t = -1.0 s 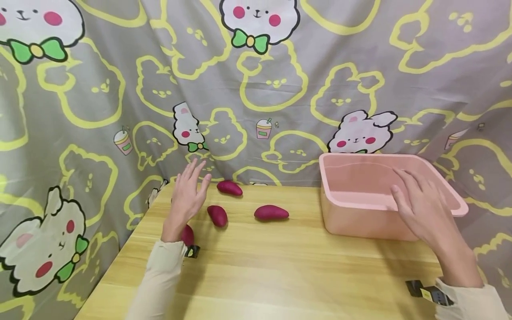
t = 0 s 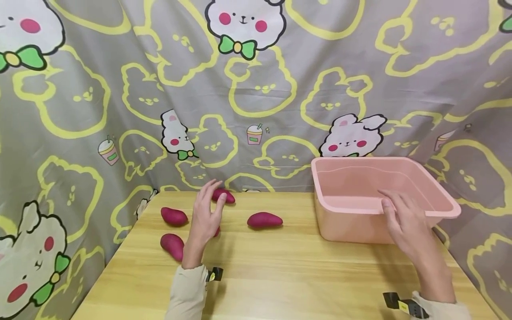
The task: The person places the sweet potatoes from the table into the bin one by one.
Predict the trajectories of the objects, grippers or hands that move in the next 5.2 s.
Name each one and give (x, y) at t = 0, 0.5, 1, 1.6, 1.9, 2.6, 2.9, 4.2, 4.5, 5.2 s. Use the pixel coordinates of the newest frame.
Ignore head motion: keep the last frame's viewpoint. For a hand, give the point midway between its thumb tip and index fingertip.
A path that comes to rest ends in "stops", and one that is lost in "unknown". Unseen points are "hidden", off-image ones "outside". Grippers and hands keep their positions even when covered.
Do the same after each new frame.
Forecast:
purple sweet potato: (265, 220) (265, 220) (265, 220) (265, 220) (265, 220) (265, 220) (265, 220) (264, 220) (260, 216) (254, 208)
left hand: (224, 189) (234, 196) (242, 202) (253, 211) (259, 215) (264, 221) (267, 220) (263, 221) (260, 216) (253, 207)
right hand: (385, 196) (374, 210) (370, 213) stops

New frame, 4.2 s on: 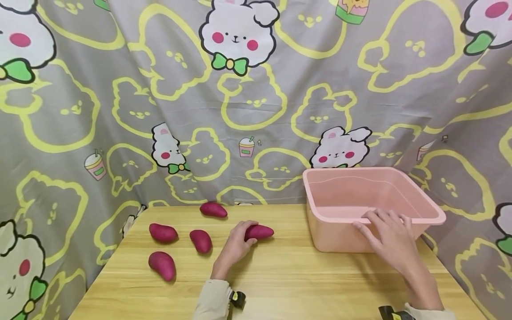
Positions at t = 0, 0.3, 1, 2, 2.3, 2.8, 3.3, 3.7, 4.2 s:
purple sweet potato: (258, 232) (254, 227) (248, 219) (241, 209) (241, 208) (243, 207) (244, 205) (246, 204) (250, 204)
left hand: (257, 233) (253, 228) (247, 218) (241, 208) (241, 207) (241, 207) (242, 205) (243, 204) (248, 205)

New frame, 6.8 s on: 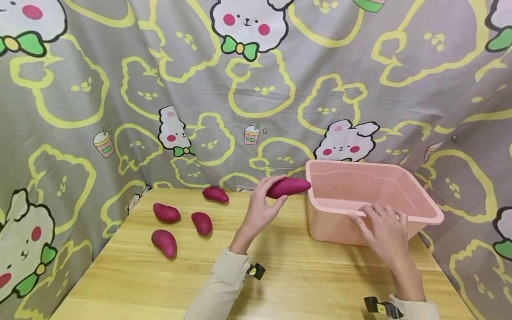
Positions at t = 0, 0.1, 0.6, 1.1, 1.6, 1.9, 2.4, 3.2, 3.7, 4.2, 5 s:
purple sweet potato: (288, 188) (290, 187) (294, 187) (301, 189) (308, 188) (313, 190) (322, 195) (324, 198) (334, 197) (344, 196) (344, 196)
left hand: (287, 187) (289, 187) (293, 188) (300, 188) (309, 188) (315, 189) (320, 191) (328, 195) (329, 197) (325, 200) (293, 202)

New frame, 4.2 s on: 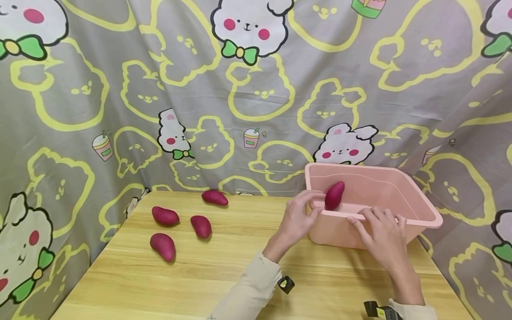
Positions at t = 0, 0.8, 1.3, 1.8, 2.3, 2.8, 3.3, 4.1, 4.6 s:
left hand: (324, 203) (293, 204) (275, 205) (262, 205) (254, 202) (241, 200) (234, 200) (226, 204) (219, 207)

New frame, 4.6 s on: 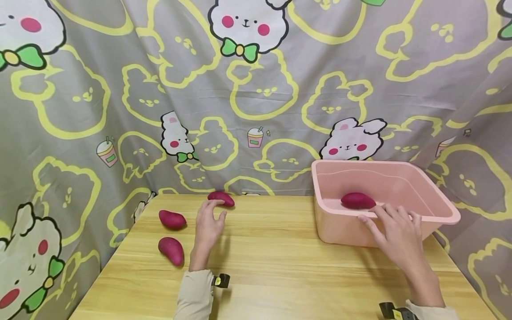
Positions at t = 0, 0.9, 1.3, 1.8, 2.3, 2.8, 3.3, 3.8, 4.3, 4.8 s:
purple sweet potato: (206, 228) (206, 228) (206, 228) (210, 225) (211, 224) (211, 223) (210, 222) (211, 222) (212, 219) (212, 215)
left hand: (224, 209) (212, 213) (212, 214) (211, 219) (210, 219) (209, 222) (209, 223) (209, 220) (210, 217) (211, 213)

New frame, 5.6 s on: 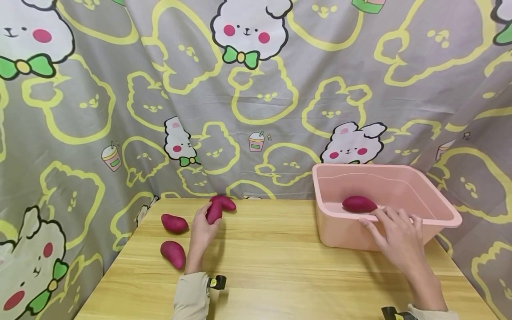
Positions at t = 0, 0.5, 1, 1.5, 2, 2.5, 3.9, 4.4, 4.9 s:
purple sweet potato: (214, 212) (215, 209) (215, 207) (216, 204) (220, 203) (222, 201) (231, 201) (238, 201) (243, 201)
left hand: (214, 212) (215, 209) (216, 206) (217, 204) (222, 202) (225, 200) (235, 199) (243, 199) (248, 199)

